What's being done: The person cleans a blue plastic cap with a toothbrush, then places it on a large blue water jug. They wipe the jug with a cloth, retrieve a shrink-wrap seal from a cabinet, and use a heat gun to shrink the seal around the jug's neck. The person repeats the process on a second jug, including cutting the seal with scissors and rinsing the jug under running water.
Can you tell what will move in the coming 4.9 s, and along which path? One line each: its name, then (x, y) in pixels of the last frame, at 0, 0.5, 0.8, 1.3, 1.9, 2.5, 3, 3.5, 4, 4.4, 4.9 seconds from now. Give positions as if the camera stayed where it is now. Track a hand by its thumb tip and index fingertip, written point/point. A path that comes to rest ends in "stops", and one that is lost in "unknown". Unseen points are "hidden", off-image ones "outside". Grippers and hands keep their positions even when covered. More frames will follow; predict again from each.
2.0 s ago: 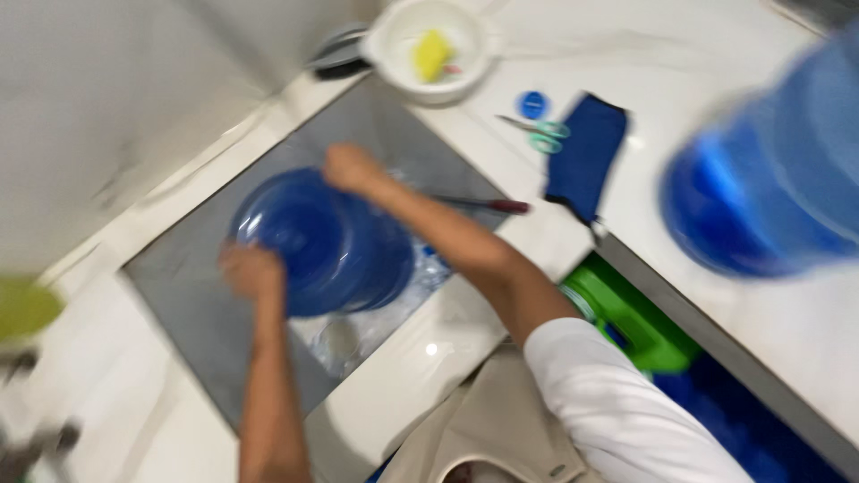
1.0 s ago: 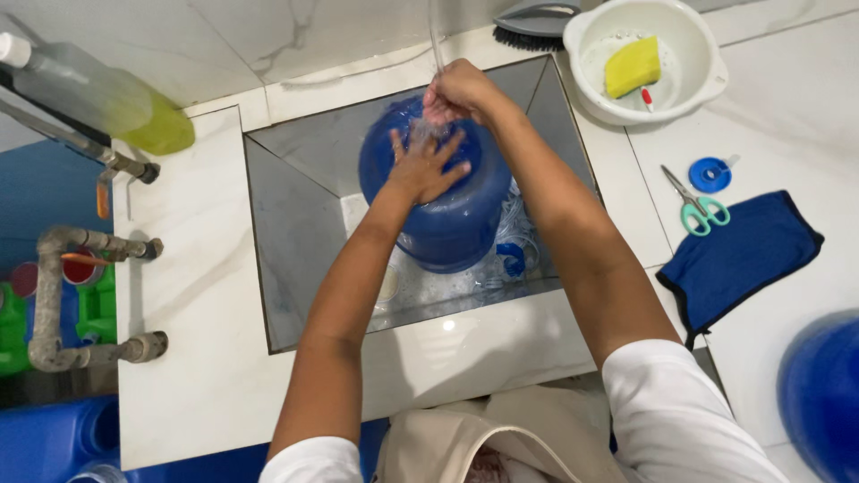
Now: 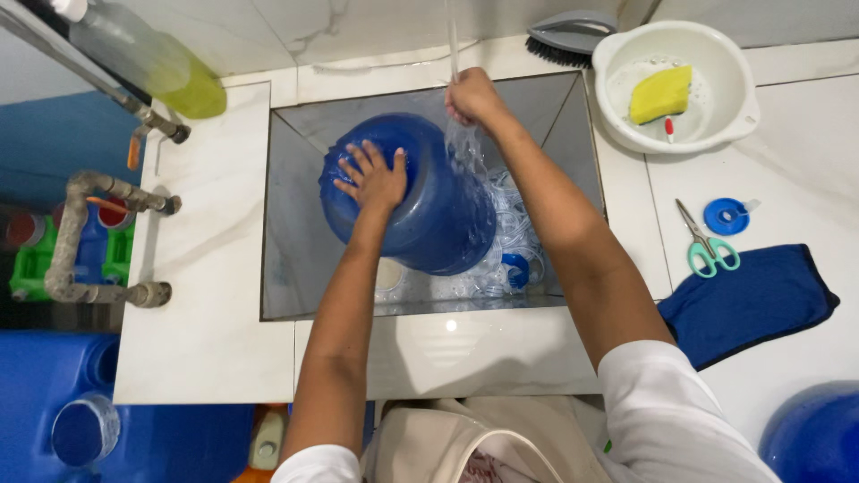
large blue water jug: (407, 195) (433, 195) (463, 206) (476, 203) (488, 209) (461, 214) (472, 145) (595, 185) (551, 69) (738, 153) (819, 108)
large blue water jug: (812, 436) (812, 436) (812, 436) (812, 436) (812, 436) (812, 436) (812, 436) (812, 436) (812, 436) outside outside
orange valve handle: (107, 204) (107, 204) (107, 204) (100, 203) (114, 199) (184, 215) (184, 215) (184, 215) hidden hidden hidden
left hand: (404, 142)/(362, 131) (449, 159)/(429, 122) (448, 155)/(411, 149) (195, 171)/(129, 164) (165, 185)/(89, 178) (281, 178)/(272, 179) (273, 55)/(353, 35) (423, 155)/(468, 156) (536, 185)/(577, 183) (733, 202)/(771, 184) (830, 190)/(840, 157)
right hand: (446, 83)/(441, 98) (432, 73)/(425, 89) (449, 176)/(458, 159) (466, 213)/(463, 183) (490, 219)/(516, 193) (475, 221)/(496, 196) (724, 188)/(680, 138) (631, 188)/(587, 152) (737, 342)/(816, 333) outside (784, 470)/outside

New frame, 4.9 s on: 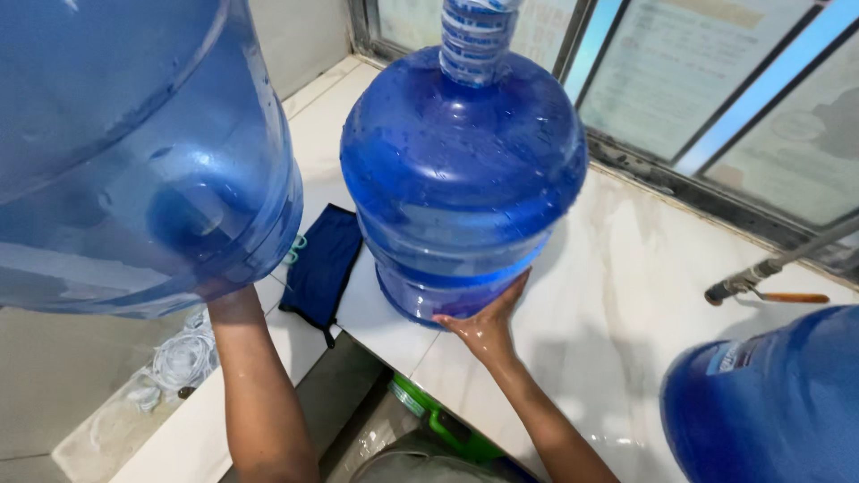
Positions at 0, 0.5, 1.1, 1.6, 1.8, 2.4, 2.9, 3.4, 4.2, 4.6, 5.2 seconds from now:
large blue water jug: (134, 154) (177, 176) (476, 219) (489, 227) (487, 231) (317, 300) stops
large blue water jug: (460, 181) (335, 143) stops
blue plastic cap: (276, 221) (276, 221) (276, 221) (276, 221) (276, 221) (285, 218) (337, 266) (516, 392) (511, 377) (459, 372) (139, 277)
orange valve handle: (795, 298) (795, 298) (795, 298) (795, 298) (795, 298) (795, 298) (795, 298) (811, 305) (784, 308) (781, 309) hidden
left hand: (184, 183)/(203, 165) (27, 252)/(43, 230) (532, 92)/outside (534, 62)/outside (539, 58)/outside (288, 199)/(275, 175) (345, 280)/(343, 253) (517, 415)/(530, 389) (515, 398)/(524, 373) (461, 388)/(474, 361) (142, 286)/(133, 252)
right hand: (432, 321)/(527, 274) (400, 192)/(463, 155) (548, 152)/(542, 159) (534, 130)/(519, 136) (534, 128)/(515, 132) (494, 367)/(496, 368) (522, 378)/(523, 367) (725, 285)/(804, 283) (729, 269)/(819, 305) (551, 348)/(557, 358) (124, 277)/(107, 251)

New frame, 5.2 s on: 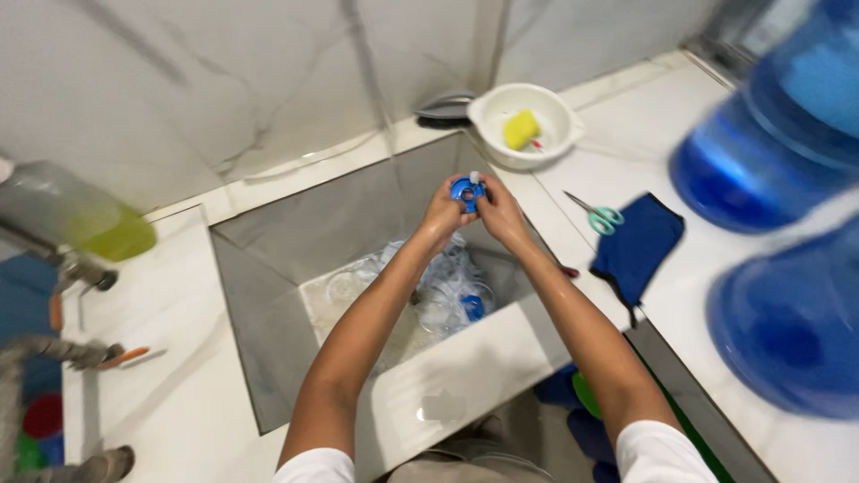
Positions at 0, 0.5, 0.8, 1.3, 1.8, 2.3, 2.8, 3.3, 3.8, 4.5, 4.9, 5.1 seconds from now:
blue plastic cap: (466, 192) (383, 182) (384, 187) (386, 175) (377, 190) (389, 172) (576, 236) outside (762, 386) hidden hidden hidden
left hand: (471, 201)/(470, 169) (377, 157)/(383, 157) (376, 156)/(382, 163) (391, 160)/(392, 152) (372, 159)/(373, 160) (385, 143)/(396, 147) (587, 228)/(591, 249) outside/(855, 468) outside outside outside outside
right hand: (471, 188)/(467, 162) (364, 167)/(354, 157) (362, 168)/(368, 165) (365, 171)/(367, 169) (364, 172)/(375, 172) (387, 145)/(378, 138) (594, 283)/(588, 273) outside outside outside outside outside

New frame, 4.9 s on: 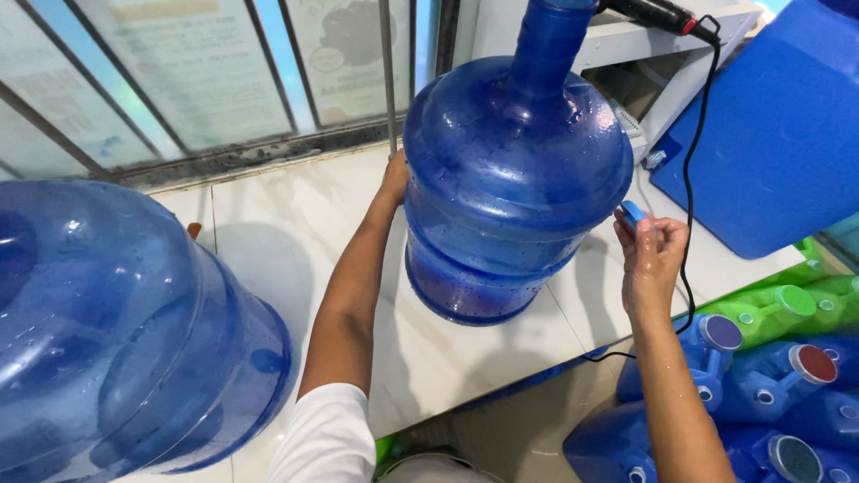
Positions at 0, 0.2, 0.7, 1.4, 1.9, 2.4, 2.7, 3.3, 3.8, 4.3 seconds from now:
blue plastic cap: (634, 216) (634, 227) (630, 257) (678, 145) (646, 89) (650, 97) (650, 98) (649, 98) (647, 97) (655, 92)
orange valve handle: hidden hidden (398, 156) (400, 167) (403, 168) (403, 170) (403, 171) (404, 173) hidden hidden
left hand: (431, 154)/(428, 149) (419, 151)/(419, 142) (405, 149)/(404, 138) (399, 165)/(407, 141) (399, 152)/(408, 131) (424, 171)/(430, 170) (426, 166)/(429, 160) (399, 175)/(412, 157) (446, 167)/(443, 142) (453, 180)/(451, 167)
right hand: (647, 222)/(657, 221) (646, 232)/(651, 233) (658, 250)/(640, 250) (724, 148)/(694, 129) (688, 87)/(661, 71) (693, 96)/(664, 83) (693, 98)/(665, 86) (691, 99)/(662, 85) (690, 98)/(660, 82) (669, 101)/(666, 91)

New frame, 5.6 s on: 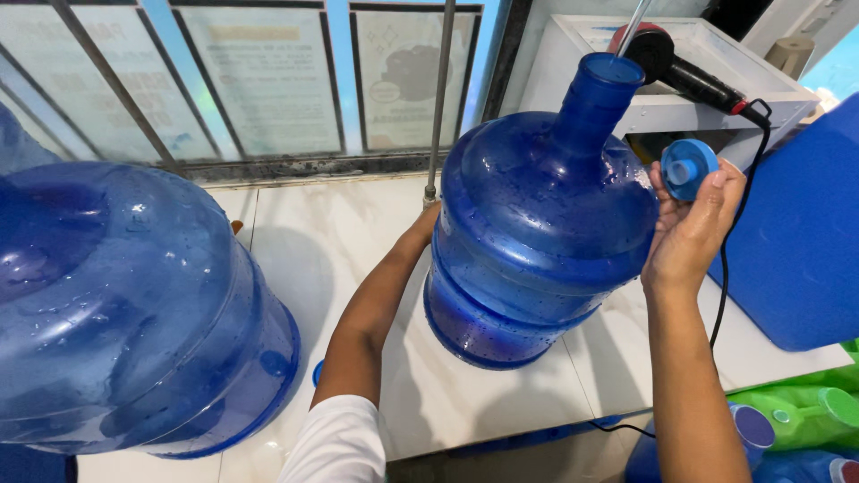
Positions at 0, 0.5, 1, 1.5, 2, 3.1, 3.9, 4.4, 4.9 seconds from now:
blue plastic cap: (689, 170) (678, 154) (672, 151) (677, 157) (675, 157) hidden hidden hidden hidden
left hand: (479, 207)/(486, 197) (476, 192)/(481, 183) (452, 190)/(454, 183) (458, 191)/(463, 187) (466, 190)/(471, 189) (523, 44)/(528, 50) (225, 249)/(213, 207) (429, 221)/(423, 184) (638, 269)/(659, 244)
right hand: (728, 174)/(704, 161) (694, 152)/(678, 138) (665, 157)/(647, 139) (674, 167)/(657, 152) (681, 168)/(665, 153) (545, 88)/(528, 76) unknown

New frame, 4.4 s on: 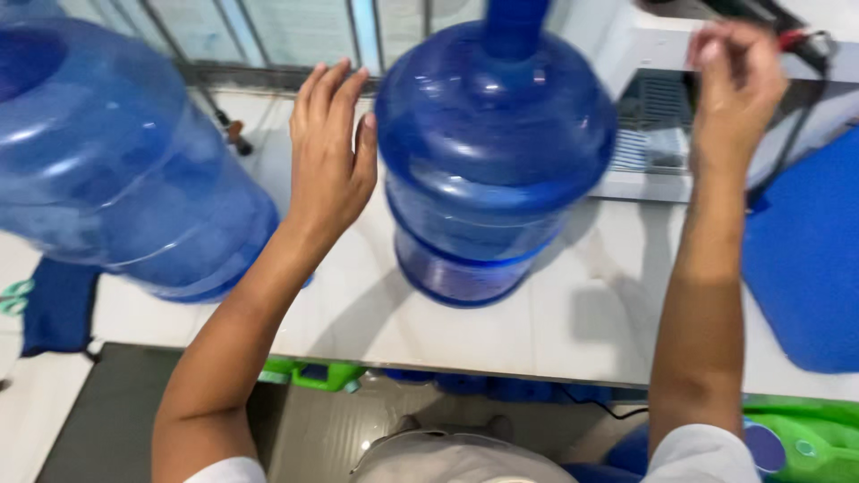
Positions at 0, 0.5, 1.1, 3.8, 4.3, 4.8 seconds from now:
red and black heat gun: (752, 13) (752, 13) (752, 13) outside outside outside
printed shrink-wrap seal: hidden (611, 145) (599, 152) hidden outside hidden
left hand: (370, 117)/(363, 73) (616, 216)/(646, 189) (581, 197)/(582, 187) unknown
right hand: (710, 49)/(712, 45) (585, 158)/(588, 156) (584, 146)/(585, 150) outside outside (776, 2)/outside

